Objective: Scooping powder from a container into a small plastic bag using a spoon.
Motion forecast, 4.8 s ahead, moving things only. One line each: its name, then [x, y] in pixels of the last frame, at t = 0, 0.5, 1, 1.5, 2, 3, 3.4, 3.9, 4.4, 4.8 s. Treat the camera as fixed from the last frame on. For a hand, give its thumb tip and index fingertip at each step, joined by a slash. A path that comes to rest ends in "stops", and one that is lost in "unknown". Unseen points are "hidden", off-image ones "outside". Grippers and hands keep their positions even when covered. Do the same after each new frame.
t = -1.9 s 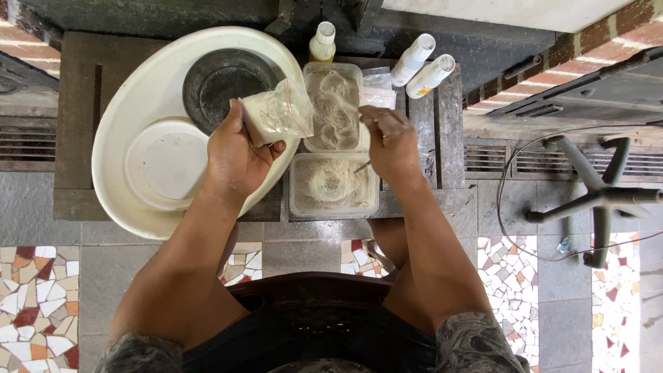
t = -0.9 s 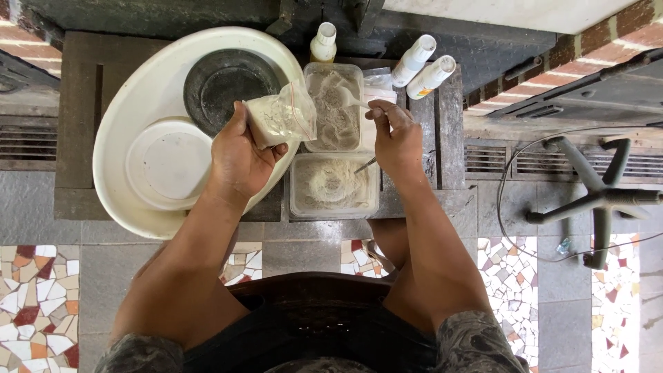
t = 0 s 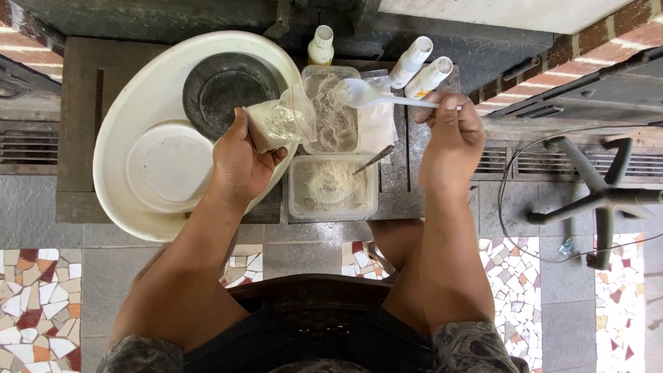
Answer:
small clear zip bag of powder: [281, 121] [288, 126] [291, 128] [283, 122] [283, 121] [296, 130] [290, 129] [281, 122] stops
white plastic spoon: [388, 98] [362, 117] [349, 120] [362, 106] [364, 108] [370, 119] [360, 116] [358, 112] [345, 121] [369, 106]
left hand: [234, 109]/[265, 113] [243, 115]/[279, 115] [249, 118]/[283, 117] [240, 115]/[275, 112] [239, 114]/[274, 113] [250, 120]/[283, 120] [247, 118]/[279, 120] [237, 111]/[269, 112] stops
right hand: [458, 101]/[429, 101] [416, 117]/[391, 126] [404, 136]/[382, 148] [390, 109]/[378, 106] [386, 111]/[373, 108] [425, 115]/[400, 124] [418, 130]/[401, 146] [383, 114]/[371, 111] [362, 119]/[356, 122] [398, 113]/[384, 106]

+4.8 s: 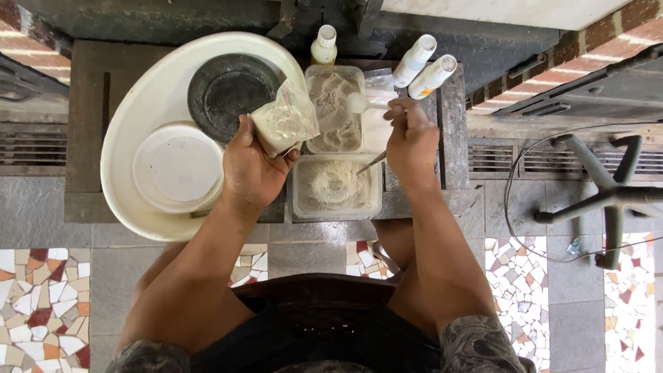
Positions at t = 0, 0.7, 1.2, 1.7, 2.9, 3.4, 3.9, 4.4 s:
small clear zip bag of powder: [285, 121] [288, 122] [289, 123] [289, 123] [306, 129] [301, 127] [304, 120] [310, 115]
white plastic spoon: [373, 106] [371, 107] [371, 108] [371, 109] [373, 115] [390, 106] [388, 103] [377, 94]
left hand: [240, 113]/[274, 110] [241, 114]/[277, 112] [244, 115]/[278, 112] [243, 115]/[278, 113] [264, 119]/[287, 119] [262, 120]/[283, 119] [266, 116]/[287, 115] [285, 112]/[291, 110]
right hand: [402, 112]/[388, 105] [392, 113]/[380, 108] [395, 109]/[381, 107] [396, 108]/[383, 108] [426, 113]/[406, 123] [452, 104]/[430, 108] [431, 103]/[413, 107] [424, 105]/[409, 106]

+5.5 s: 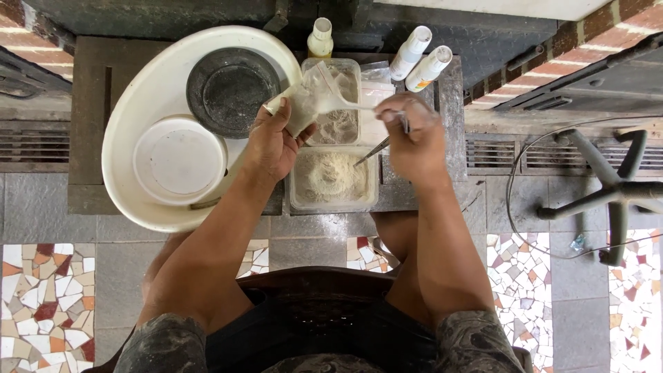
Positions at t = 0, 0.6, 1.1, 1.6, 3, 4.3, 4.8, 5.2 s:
small clear zip bag of powder: [306, 100] [303, 99] [303, 98] [301, 102] [318, 115] [331, 129] [326, 133] [302, 113]
left hand: [283, 97]/[286, 98] [279, 97]/[284, 98] [277, 97]/[281, 98] [276, 98]/[281, 99] [285, 108]/[306, 105] [301, 125]/[327, 126] [296, 121]/[317, 119] [265, 105]/[292, 103]
right hand: [391, 108]/[376, 112] [396, 108]/[383, 117] [398, 108]/[382, 114] [396, 105]/[379, 112] [341, 123]/[347, 114] [340, 132]/[350, 143] [342, 136]/[338, 128] [373, 112]/[385, 96]

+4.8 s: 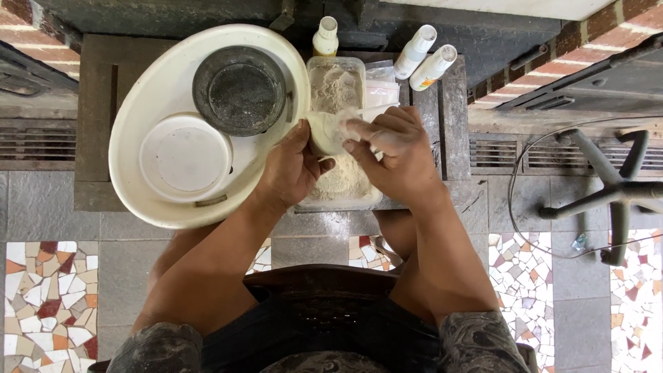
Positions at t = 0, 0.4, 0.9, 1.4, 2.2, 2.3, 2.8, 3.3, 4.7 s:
small clear zip bag of powder: [331, 132] [308, 112] [293, 108] [291, 105] [293, 105] [293, 106] [298, 110] [301, 111] [296, 108]
white plastic spoon: [379, 108] [379, 108] [358, 109] [356, 102] [363, 97] [362, 97] [384, 82] stops
left hand: [301, 120]/[321, 118] [271, 104]/[297, 102] [254, 99]/[281, 99] [251, 99]/[274, 98] [253, 100]/[272, 99] [255, 98]/[272, 97] [262, 107]/[278, 104] [266, 105]/[282, 104] [258, 103]/[277, 101]
right hand: [349, 135]/[344, 127] [378, 111]/[390, 95] [373, 113]/[370, 109] [369, 108]/[365, 110] [381, 103]/[376, 107] [381, 103]/[375, 106] [435, 86]/[417, 88] [442, 85]/[422, 94] [429, 88]/[413, 91]

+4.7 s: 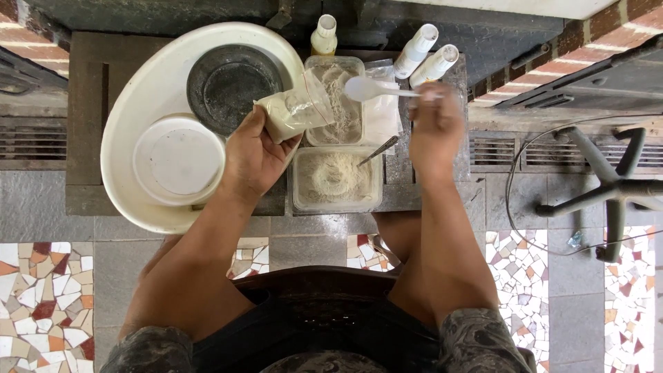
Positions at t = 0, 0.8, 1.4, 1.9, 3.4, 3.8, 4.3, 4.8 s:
small clear zip bag of powder: [294, 110] [294, 110] [295, 110] [295, 112] [298, 113] [277, 101] [281, 103] [283, 104]
white plastic spoon: [388, 91] [372, 102] [369, 105] [377, 99] [376, 94] [361, 102] [344, 124] [357, 118]
left hand: [255, 104]/[275, 102] [255, 103]/[275, 101] [255, 105]/[274, 103] [257, 106]/[275, 105] [253, 106]/[285, 105] [230, 94]/[265, 96] [234, 95]/[266, 99] [238, 98]/[267, 99]
right hand: [431, 91]/[415, 93] [398, 99]/[387, 98] [390, 104]/[380, 104] [409, 95]/[395, 94] [438, 99]/[414, 105] [385, 103]/[377, 103] [360, 120]/[354, 126] [375, 114]/[366, 124]

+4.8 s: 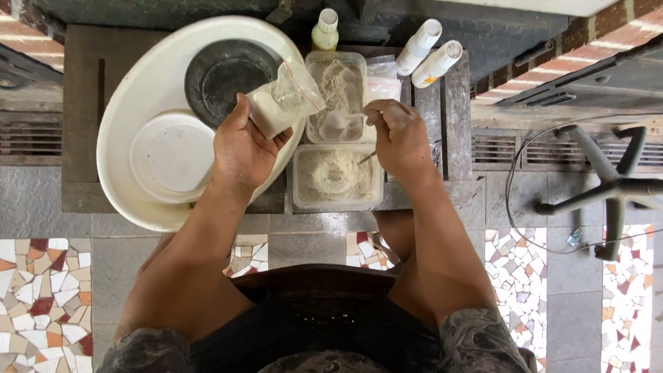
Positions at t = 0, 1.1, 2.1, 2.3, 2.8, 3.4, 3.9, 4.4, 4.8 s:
small clear zip bag of powder: [284, 100] [289, 103] [291, 104] [292, 105] [293, 108] [298, 115] [302, 117] [297, 111] [297, 112]
white plastic spoon: [358, 116] [376, 94] [371, 99] [369, 100] [395, 89] [382, 97] [356, 111] [391, 94] [361, 105]
left hand: [237, 94]/[267, 96] [241, 94]/[272, 97] [249, 95]/[273, 98] [250, 97]/[273, 99] [252, 102]/[276, 100] [258, 103]/[282, 100] [262, 108]/[287, 103] [253, 106]/[282, 104] [253, 104]/[283, 105]
right hand: [377, 111]/[367, 121] [397, 99]/[385, 94] [391, 99]/[382, 99] [389, 100]/[378, 100] [441, 86]/[421, 86] [435, 95]/[414, 104] [390, 114]/[371, 123] [460, 108]/[436, 107] [382, 108]/[374, 105]

